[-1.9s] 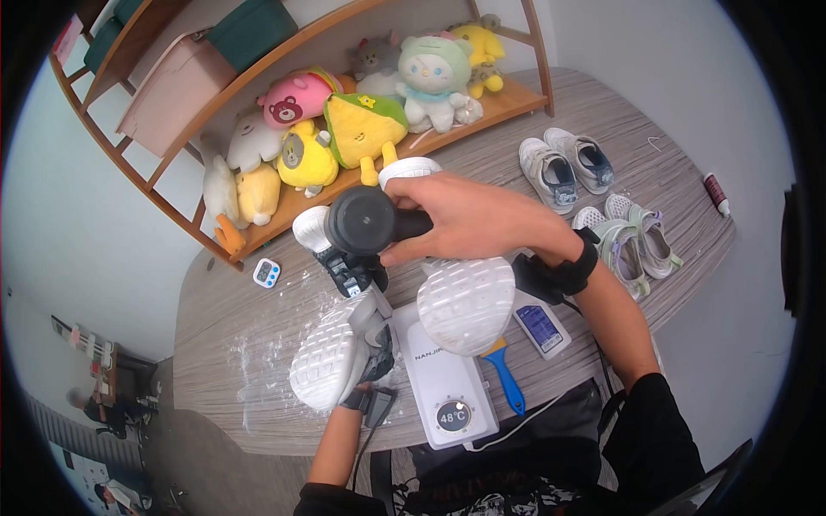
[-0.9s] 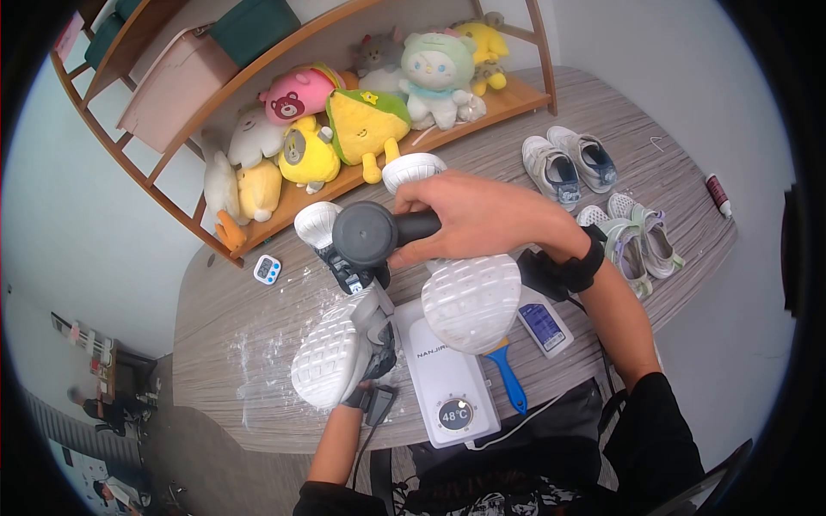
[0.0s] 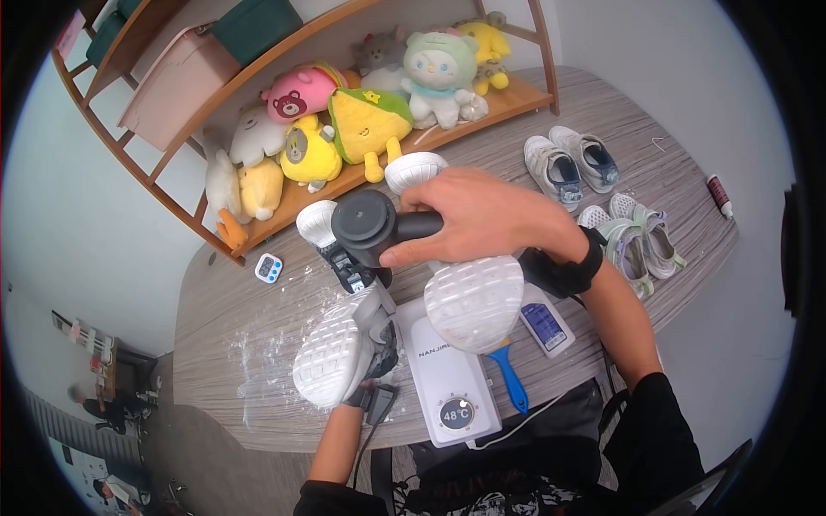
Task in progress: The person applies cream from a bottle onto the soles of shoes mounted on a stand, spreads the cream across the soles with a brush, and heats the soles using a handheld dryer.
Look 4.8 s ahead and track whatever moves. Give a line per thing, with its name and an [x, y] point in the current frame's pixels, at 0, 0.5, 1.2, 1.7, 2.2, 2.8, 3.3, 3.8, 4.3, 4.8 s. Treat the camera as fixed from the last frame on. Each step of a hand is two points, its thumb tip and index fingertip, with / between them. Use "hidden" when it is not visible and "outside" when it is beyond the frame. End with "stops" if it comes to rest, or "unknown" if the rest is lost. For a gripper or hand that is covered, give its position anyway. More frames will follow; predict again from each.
right hand: [392, 262]/[445, 230] [387, 254]/[439, 229] [387, 256]/[440, 229] [388, 255]/[439, 229] [387, 254]/[438, 226] [385, 255]/[431, 228] [383, 252]/[425, 228] [380, 253]/[421, 226] [379, 253]/[418, 226] [376, 249]/[415, 224]

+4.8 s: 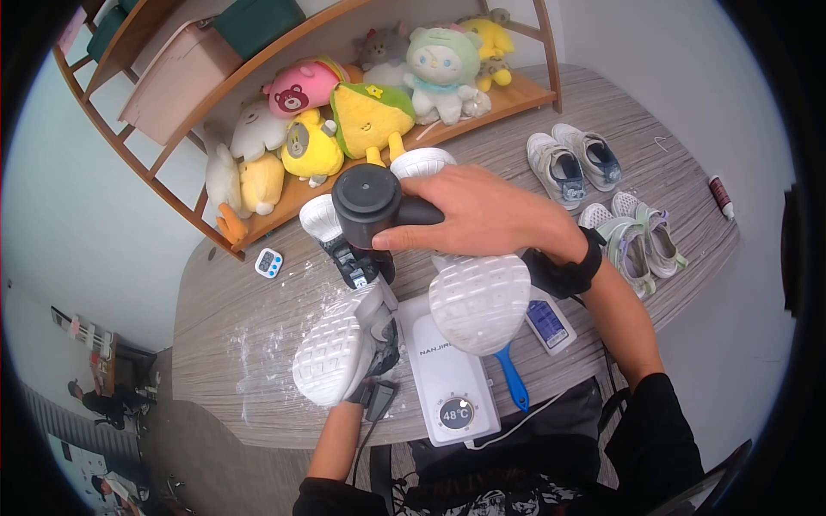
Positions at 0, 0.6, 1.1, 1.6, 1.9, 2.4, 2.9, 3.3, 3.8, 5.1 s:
black handheld dryer: [376, 206] [375, 204] [377, 206] [377, 204] [376, 205] [376, 205] [375, 210] [375, 210] [375, 210] [353, 220]
right hand: [380, 243]/[418, 219] [379, 241]/[410, 216] [380, 242]/[417, 218] [380, 242]/[415, 219] [379, 245]/[408, 218] [379, 245]/[410, 219] [379, 249]/[416, 223] [380, 249]/[418, 224] [380, 250]/[415, 223] [355, 266]/[387, 216]

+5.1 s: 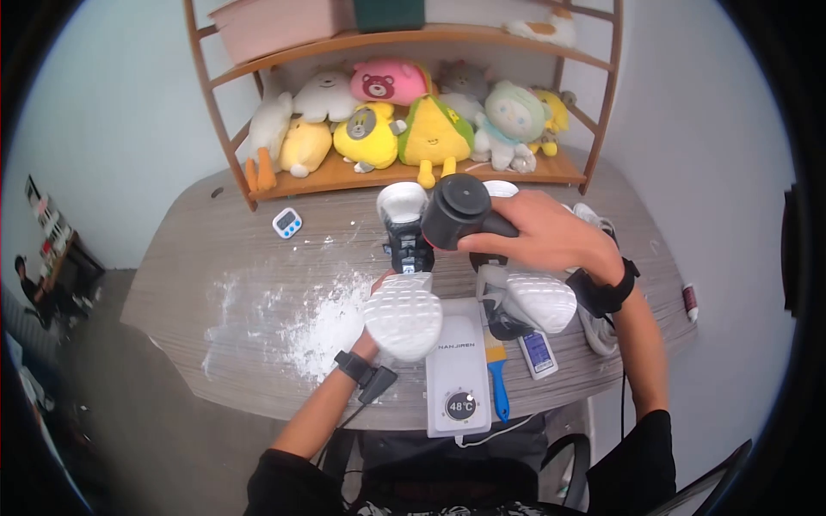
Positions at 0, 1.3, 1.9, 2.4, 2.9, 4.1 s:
black handheld dryer: [462, 213] [338, 237] [338, 254] [360, 209] [613, 311] hidden
left hand: [389, 294]/[406, 276] [378, 270]/[391, 270] [384, 270]/[393, 272] [394, 275]/[405, 281] [399, 281]/[405, 274] [399, 295]/[406, 279]
right hand: [465, 248]/[477, 222] [341, 264]/[392, 221] [344, 279]/[386, 236] [365, 245]/[427, 204] [601, 326]/[605, 324] [542, 308]/[559, 291]

